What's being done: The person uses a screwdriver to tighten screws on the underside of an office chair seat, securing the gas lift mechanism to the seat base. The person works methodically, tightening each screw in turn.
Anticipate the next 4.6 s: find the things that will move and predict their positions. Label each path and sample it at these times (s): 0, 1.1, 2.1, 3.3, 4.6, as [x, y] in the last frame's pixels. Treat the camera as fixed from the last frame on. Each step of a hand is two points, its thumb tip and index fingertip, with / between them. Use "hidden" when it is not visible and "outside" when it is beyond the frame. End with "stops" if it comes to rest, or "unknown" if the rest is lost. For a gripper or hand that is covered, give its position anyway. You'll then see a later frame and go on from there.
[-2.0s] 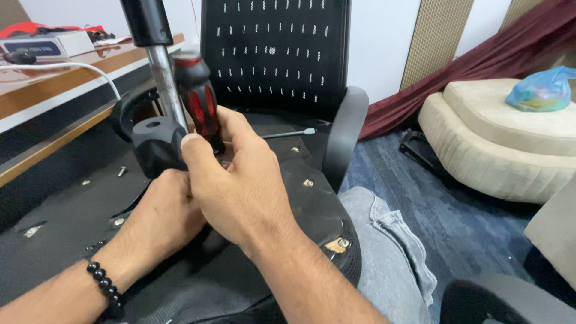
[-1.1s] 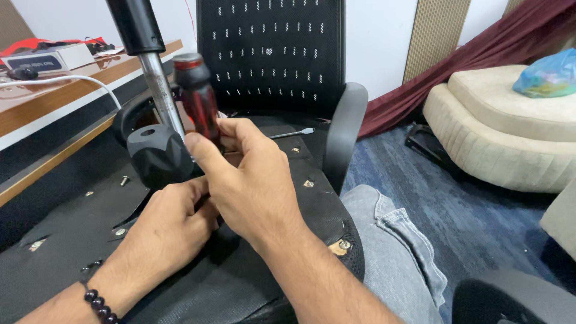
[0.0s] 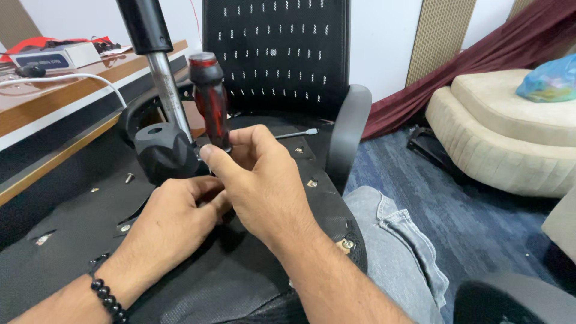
red and black screwdriver: [216, 128] [233, 123] [233, 132] [255, 133] [225, 120]
left hand: [241, 187]/[240, 194] [235, 192]/[235, 201] [237, 195]/[237, 203] [235, 200]/[233, 200] [230, 201]/[239, 203]
right hand: [209, 152]/[222, 147] [219, 143]/[225, 139] [224, 143]/[229, 138] [227, 129]/[248, 141] [220, 137]/[222, 141]

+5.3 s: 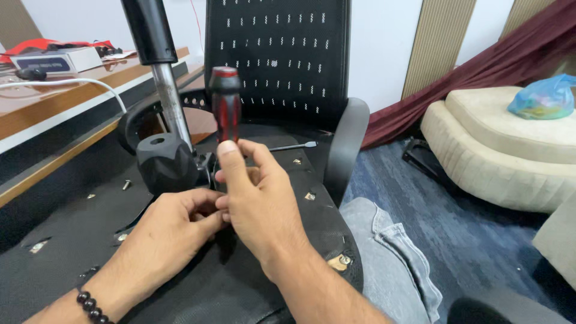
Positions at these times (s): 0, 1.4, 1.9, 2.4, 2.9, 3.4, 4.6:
red and black screwdriver: [228, 131] [252, 132] [218, 136] [219, 138] [218, 140] [228, 134] [243, 139]
right hand: [226, 149]/[226, 149] [235, 150]/[255, 151] [208, 155]/[216, 148] [209, 152]/[235, 147] [199, 160]/[226, 147] [226, 148]/[233, 141] [219, 143]/[242, 153]

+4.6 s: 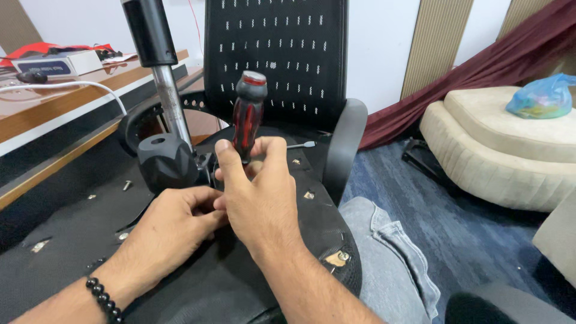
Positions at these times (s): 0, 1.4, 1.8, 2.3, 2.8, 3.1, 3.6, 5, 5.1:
red and black screwdriver: [244, 140] [212, 141] [195, 143] [216, 142] [207, 139] [225, 146] [219, 139] [233, 136] [232, 134]
left hand: [234, 205]/[233, 216] [227, 211]/[226, 219] [227, 213]/[223, 207] [226, 211]/[227, 213] [222, 212]/[225, 218] [222, 211]/[227, 221] [228, 202]/[229, 210] [233, 203]/[217, 201] [235, 201]/[231, 196]
right hand: [220, 144]/[243, 153] [200, 158]/[231, 150] [215, 169]/[209, 157] [213, 174]/[233, 175] [216, 178]/[224, 178] [218, 172]/[226, 164] [221, 173]/[231, 175] [233, 165]/[224, 166] [232, 165]/[222, 167]

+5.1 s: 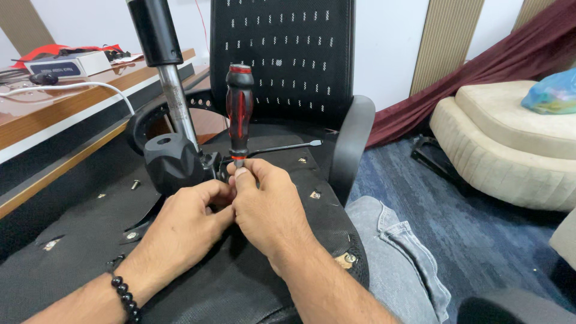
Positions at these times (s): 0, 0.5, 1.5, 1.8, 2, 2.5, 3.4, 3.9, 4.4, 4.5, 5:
red and black screwdriver: [239, 139] [215, 149] [223, 146] [201, 152] [202, 149] [230, 148] [220, 148] [226, 140] [230, 143] [231, 139] [263, 140]
left hand: [242, 205]/[238, 199] [238, 214]/[234, 199] [240, 204]/[235, 211] [234, 207]/[233, 217] [236, 208]/[238, 223] [243, 206]/[238, 219] [239, 205]/[235, 215] [241, 200]/[241, 203] [240, 208]/[238, 214] [241, 199]/[245, 211] [241, 205]/[243, 209]
right hand: [238, 169]/[229, 171] [222, 182]/[228, 180] [224, 179]/[230, 182] [218, 183]/[225, 168] [222, 182]/[226, 174] [229, 185]/[237, 189] [224, 183]/[234, 186] [232, 175]/[231, 174] [229, 178]/[233, 179] [230, 176]/[227, 178] [242, 172]/[236, 176]

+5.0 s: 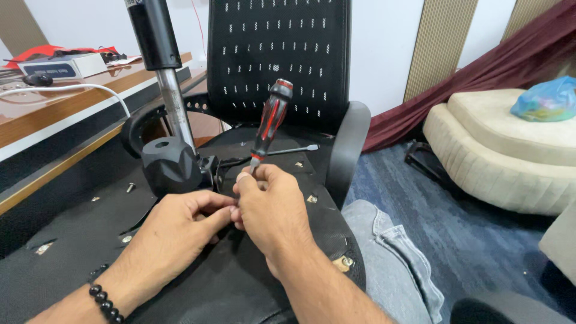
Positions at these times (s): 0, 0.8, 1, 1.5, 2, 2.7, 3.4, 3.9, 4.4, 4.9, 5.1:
red and black screwdriver: [262, 143] [211, 144] [229, 146] [245, 150] [242, 151] [205, 146] [227, 141] [227, 145] [225, 145] [261, 146] [262, 145]
left hand: [239, 207]/[241, 212] [232, 218]/[232, 214] [231, 212]/[229, 220] [238, 210]/[235, 216] [234, 218]/[230, 222] [237, 216]/[231, 218] [239, 215]/[237, 218] [243, 214]/[241, 207] [241, 212]/[232, 213] [242, 207]/[241, 206] [238, 206]/[243, 203]
right hand: [240, 174]/[235, 178] [221, 187]/[230, 188] [223, 182]/[239, 187] [232, 181]/[226, 180] [227, 172]/[231, 173] [217, 183]/[230, 184] [235, 179]/[227, 172] [223, 179]/[227, 183] [221, 183]/[225, 187] [234, 177]/[235, 176] [251, 177]/[240, 175]

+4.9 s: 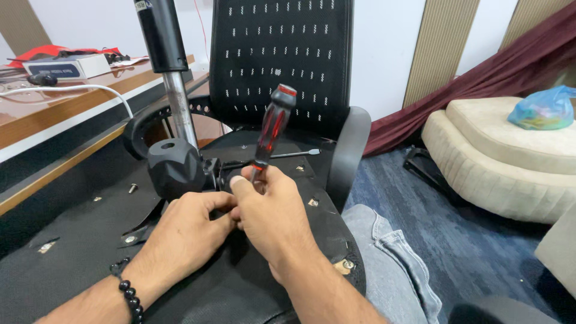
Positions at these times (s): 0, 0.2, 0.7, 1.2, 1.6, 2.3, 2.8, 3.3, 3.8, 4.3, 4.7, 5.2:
red and black screwdriver: [264, 151] [264, 150] [238, 148] [234, 157] [231, 156] [244, 153] [253, 154] [218, 163] [237, 153] [249, 156] [241, 147] [224, 145]
left hand: [244, 210]/[243, 209] [240, 209]/[245, 206] [244, 213]/[238, 218] [242, 215]/[242, 216] [241, 210]/[242, 226] [246, 215]/[246, 222] [243, 210]/[246, 215] [224, 224]/[230, 227] [233, 214]/[228, 217] [241, 215]/[241, 216] [233, 208]/[228, 205] [239, 213]/[240, 213]
right hand: [237, 181]/[238, 179] [253, 181]/[242, 179] [230, 182]/[242, 193] [230, 188]/[220, 187] [230, 194]/[234, 197] [236, 189]/[241, 193] [244, 184]/[237, 179] [223, 195]/[234, 199] [230, 179]/[245, 160] [238, 185]/[258, 164] [226, 177]/[247, 154] [236, 176]/[244, 149]

